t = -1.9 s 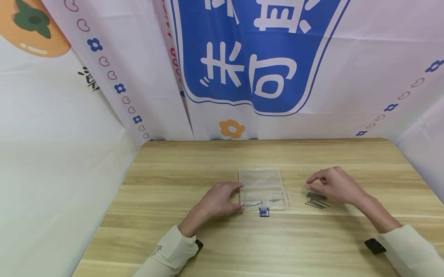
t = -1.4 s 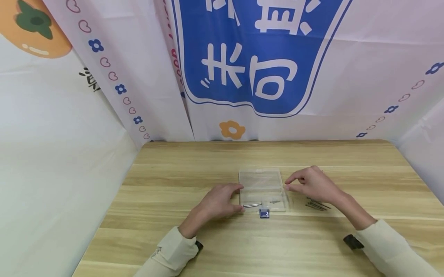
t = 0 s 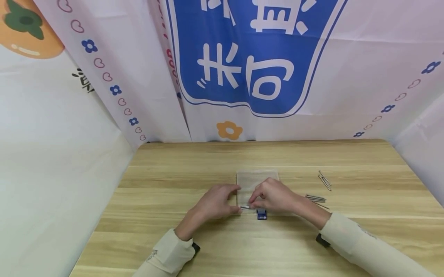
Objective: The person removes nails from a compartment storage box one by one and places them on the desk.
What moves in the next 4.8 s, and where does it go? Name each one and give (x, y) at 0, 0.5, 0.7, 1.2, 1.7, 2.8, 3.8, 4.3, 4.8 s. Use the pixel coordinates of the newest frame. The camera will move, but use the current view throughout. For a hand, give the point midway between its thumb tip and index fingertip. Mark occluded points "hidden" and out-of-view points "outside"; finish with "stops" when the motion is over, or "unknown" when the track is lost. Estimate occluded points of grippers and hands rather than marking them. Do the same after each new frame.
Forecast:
silver metal nail: (246, 206) (246, 206) (246, 207) (244, 208) (244, 208) (245, 203) (287, 190) (309, 191) (318, 191)
right hand: (243, 206) (242, 208) (242, 208) (241, 208) (239, 208) (240, 203) (281, 190) (303, 192) (313, 192)

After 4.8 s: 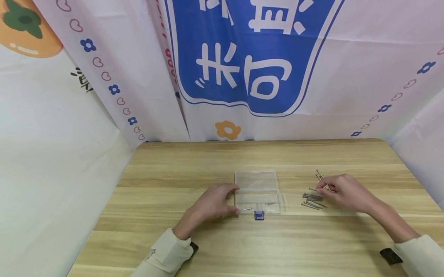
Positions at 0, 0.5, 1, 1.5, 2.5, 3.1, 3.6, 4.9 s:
right hand: (310, 191) (310, 191) (307, 190) (291, 193) (248, 200) (240, 204) (239, 207) (241, 202)

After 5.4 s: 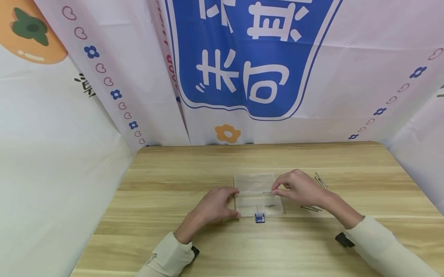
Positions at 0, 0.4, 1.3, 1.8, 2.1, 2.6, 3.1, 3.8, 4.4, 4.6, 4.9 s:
silver metal nail: (271, 192) (295, 194) (313, 197) (313, 197) hidden hidden hidden hidden hidden hidden hidden
right hand: (266, 193) (290, 194) (309, 201) (307, 202) (299, 201) (280, 200) (267, 207) (263, 209) (263, 210) (262, 209) (266, 205)

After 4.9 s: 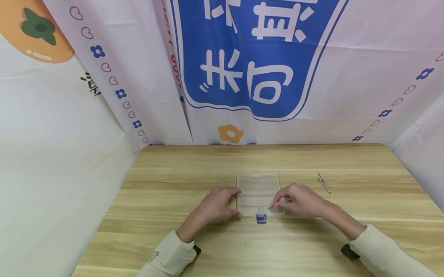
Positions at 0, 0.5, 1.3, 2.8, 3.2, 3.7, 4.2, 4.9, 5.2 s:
short dark nail: (274, 204) (300, 197) (314, 197) hidden hidden hidden hidden hidden hidden
right hand: (268, 206) (292, 197) (309, 198) (289, 199) (286, 196) (272, 202) (266, 209) stops

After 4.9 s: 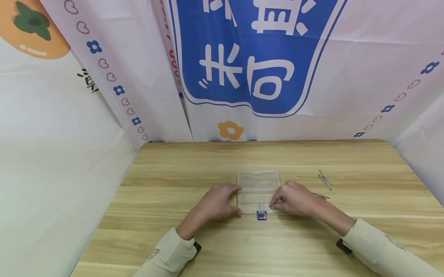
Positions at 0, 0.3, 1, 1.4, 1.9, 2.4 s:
short dark nail: (271, 206) (271, 206) (279, 200) (296, 198) (300, 201) hidden
right hand: (265, 208) (265, 207) (273, 200) (288, 195) (295, 195) unknown

